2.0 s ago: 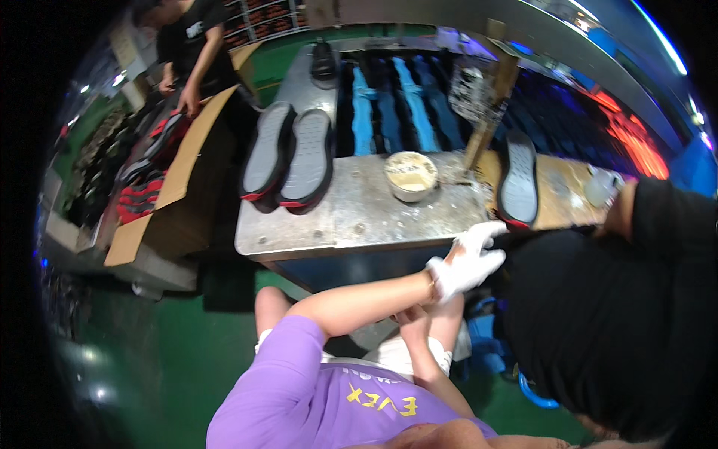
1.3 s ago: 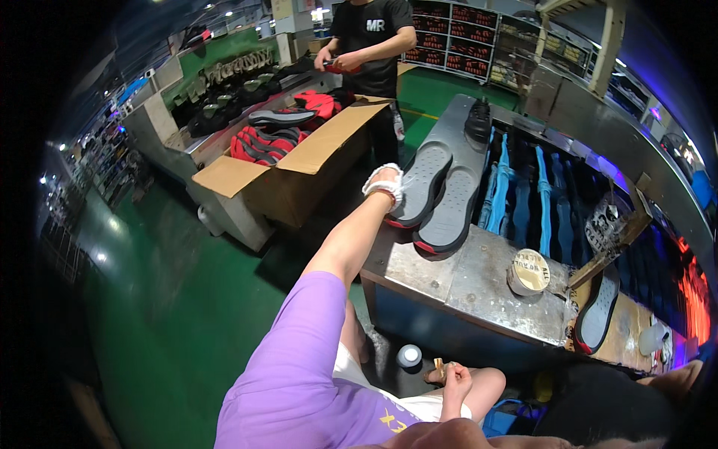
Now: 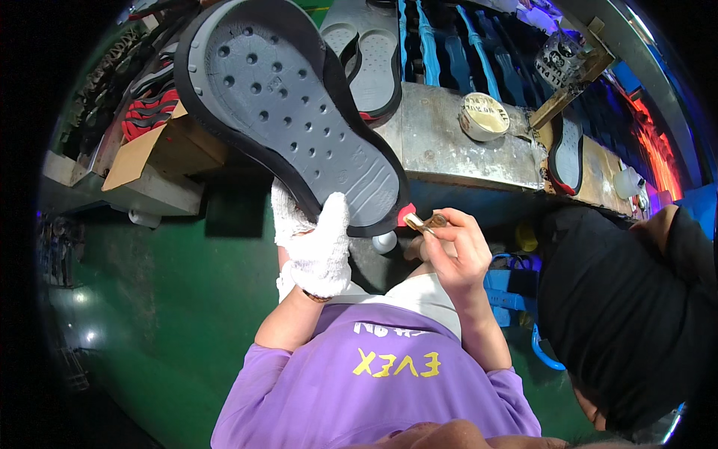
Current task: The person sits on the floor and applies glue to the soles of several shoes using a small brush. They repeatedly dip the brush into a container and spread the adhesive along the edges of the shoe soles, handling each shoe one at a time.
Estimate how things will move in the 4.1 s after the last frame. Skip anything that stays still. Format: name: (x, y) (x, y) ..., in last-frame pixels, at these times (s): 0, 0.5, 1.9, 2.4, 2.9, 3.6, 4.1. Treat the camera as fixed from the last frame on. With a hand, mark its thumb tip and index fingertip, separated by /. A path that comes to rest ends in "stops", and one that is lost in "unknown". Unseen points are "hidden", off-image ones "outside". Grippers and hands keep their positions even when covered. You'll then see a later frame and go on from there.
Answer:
small glue brush: (424, 223) (426, 223) (423, 247) (434, 233) (438, 233) (422, 252) (429, 248)
gray and black shoe sole with red heel tab: (294, 121) (288, 139) (288, 151) (290, 152) (293, 155) (296, 158) (285, 167)
left hand: (341, 198)/(304, 158) (332, 217)/(299, 184) (337, 223)/(297, 197) (342, 227)/(299, 200) (341, 224)/(294, 198) (343, 228)/(298, 201) (330, 247)/(312, 223)
right hand: (427, 233)/(437, 231) (427, 234)/(434, 232) (424, 260)/(435, 252) (435, 247)/(446, 245) (438, 248)/(449, 243) (425, 271)/(429, 264) (430, 260)/(441, 254)

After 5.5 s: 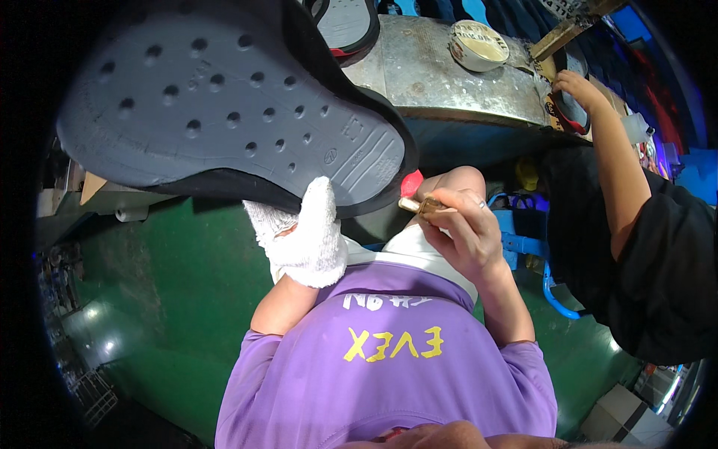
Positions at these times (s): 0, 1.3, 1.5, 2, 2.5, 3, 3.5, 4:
small glue brush: (420, 207) (464, 203) (475, 189) (454, 198) (422, 208) (422, 202) (501, 48) (482, 49)
gray and black shoe sole with red heel tab: (249, 114) (292, 67) (314, 66) (354, 52) (560, 120) (563, 108) (565, 96) (565, 96)
gray and black shoe sole with red heel tab: (346, 19) (346, 19) (346, 19) (346, 19) (346, 19) (346, 19) (346, 19) (326, 2)
left hand: (317, 195)/(293, 163) (352, 163)/(314, 133) (376, 158)/(333, 128) (391, 143)/(349, 102) (552, 122)/(542, 105) (393, 62)/(410, 36) (309, 52)/(314, 42) (283, 26)/(277, 22)
right hand: (425, 219)/(432, 215) (466, 209)/(479, 213) (471, 203)/(488, 201) (456, 210)/(465, 209) (430, 208)/(435, 209) (432, 200)/(436, 202) (507, 56)/(515, 55) (487, 52)/(493, 48)

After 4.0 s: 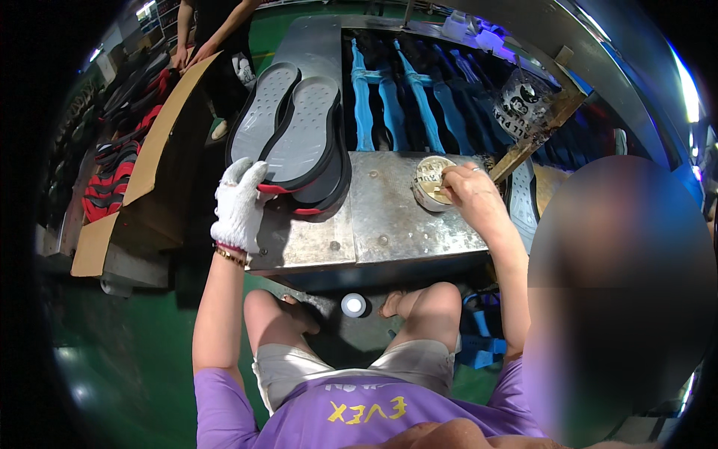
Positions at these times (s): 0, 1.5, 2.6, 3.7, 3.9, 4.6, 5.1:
small glue brush: (442, 189) (371, 289) (381, 282) (383, 297) (391, 288) (380, 317) (393, 301)
gray and black shoe sole with red heel tab: (301, 135) (229, 198) (242, 200) (246, 202) (249, 202) (254, 202) (254, 208)
left hand: (261, 169)/(256, 159) (327, 282)/(319, 270) (334, 288)/(328, 270) (338, 293)/(318, 271) (339, 293)/(321, 271) (339, 291)/(327, 271) (343, 296)/(327, 277)
right hand: (447, 190)/(452, 186) (377, 297)/(385, 293) (386, 292)/(395, 289) (389, 307)/(397, 304) (395, 296)/(405, 293) (387, 328)/(393, 323) (396, 314)/(405, 309)

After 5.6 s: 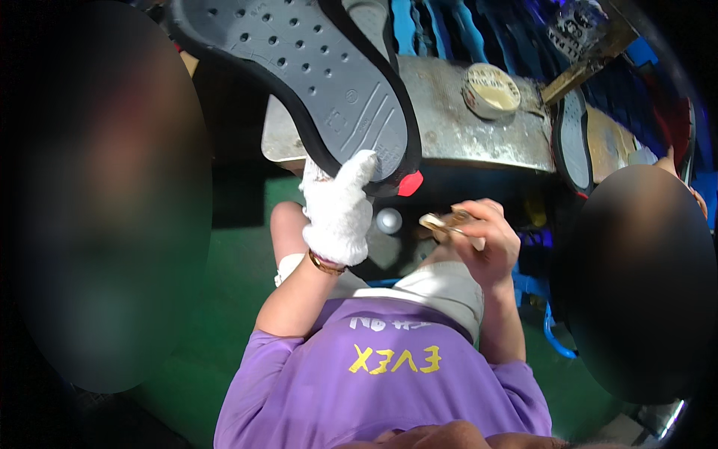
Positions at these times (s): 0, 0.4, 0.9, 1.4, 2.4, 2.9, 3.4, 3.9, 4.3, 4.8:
small glue brush: (442, 222) (431, 235) (432, 230) (433, 225) (430, 223) (420, 213) (404, 220) (416, 209) (412, 213) (400, 243)
gray and black shoe sole with red heel tab: (314, 73) (314, 58) (592, 221) (605, 127) (581, 138) (567, 144) stops
gray and black shoe sole with red heel tab: hidden (333, 4) (333, 4) (333, 4) (260, 41) (250, 88) (256, 110) (258, 115) (254, 119) (246, 121)
left hand: (370, 155)/(359, 125) (303, 93)/(312, 81) (522, 236)/(525, 224) (588, 175)/(587, 161) (259, 82)/(258, 66) (315, 187)/(258, 159) (337, 215)/(291, 187) (334, 214)/(275, 186) (333, 219)/(272, 184) (332, 214)/(289, 179)
right hand: (449, 232)/(461, 228) (439, 232)/(443, 236) (445, 221)/(448, 212) (441, 224)/(443, 221) (438, 219)/(440, 216) (427, 222)/(438, 222) (406, 233)/(416, 232) (417, 220)/(429, 220) (414, 226)/(423, 223) (404, 256)/(413, 254)

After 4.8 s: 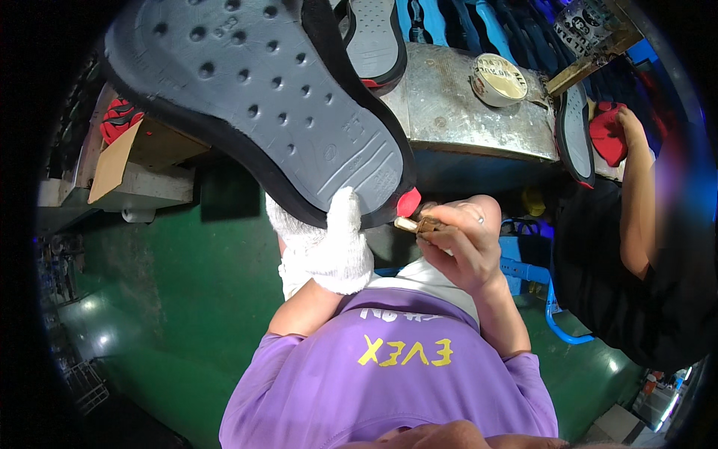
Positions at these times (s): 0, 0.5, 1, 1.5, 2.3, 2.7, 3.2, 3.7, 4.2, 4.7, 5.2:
small glue brush: (417, 226) (438, 212) (440, 207) (427, 234) (447, 214) (426, 233) (436, 231) (434, 235) (452, 239) (446, 225) (443, 218)
gray and black shoe sole with red heel tab: (264, 95) (265, 97) (276, 92) (275, 96) (281, 97) (282, 96) (274, 101) (287, 98) (290, 100) (537, 142) (573, 122)
left hand: (351, 195)/(303, 160) (342, 200)/(325, 166) (344, 203)/(377, 174) (338, 205)/(378, 179) (343, 206)/(362, 174) (343, 208)/(384, 182) (339, 208)/(365, 178) (348, 215)/(386, 190) (360, 220)/(390, 190) (489, 205)/(471, 147) (555, 153)/(559, 119)
right hand: (420, 239)/(433, 236) (435, 226)/(450, 224) (438, 223)/(451, 223) (433, 244)/(444, 247) (447, 226)/(461, 227) (427, 249)/(438, 247) (436, 245)/(448, 244) (434, 252)/(446, 251) (450, 254)/(464, 254) (458, 221)/(468, 207) (447, 215)/(451, 217)

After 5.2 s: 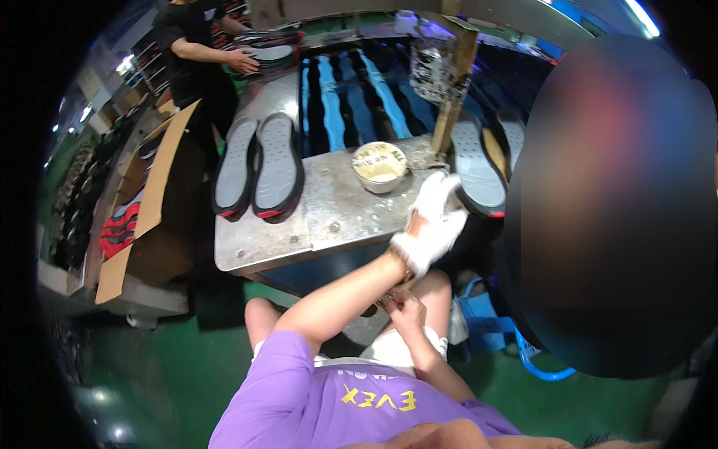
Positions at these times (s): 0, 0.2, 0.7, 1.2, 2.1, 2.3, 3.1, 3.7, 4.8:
small glue brush: (385, 302) (385, 294) (387, 163) (383, 163) (324, 276) (321, 279) (329, 266) (316, 285) (334, 276)
gray and black shoe sole with red heel tab: (277, 163) (277, 163) (279, 224) (285, 226) (193, 209) (192, 218) (194, 227) (205, 222) (211, 219)
left hand: (456, 210)/(450, 175) (319, 216)/(314, 190) (260, 294)/(253, 271) (249, 251)/(272, 240) (274, 275)/(257, 257) (271, 279)/(258, 262) (275, 281)/(289, 263) (283, 284)/(296, 269) (286, 292)/(301, 279)
right hand: (388, 298)/(393, 300) (392, 291)/(395, 295) (393, 165)/(397, 159) (388, 167)/(389, 165) (331, 284)/(333, 279) (327, 289)/(330, 284) (336, 275)/(338, 271) (326, 298)/(323, 290) (343, 286)/(344, 281)

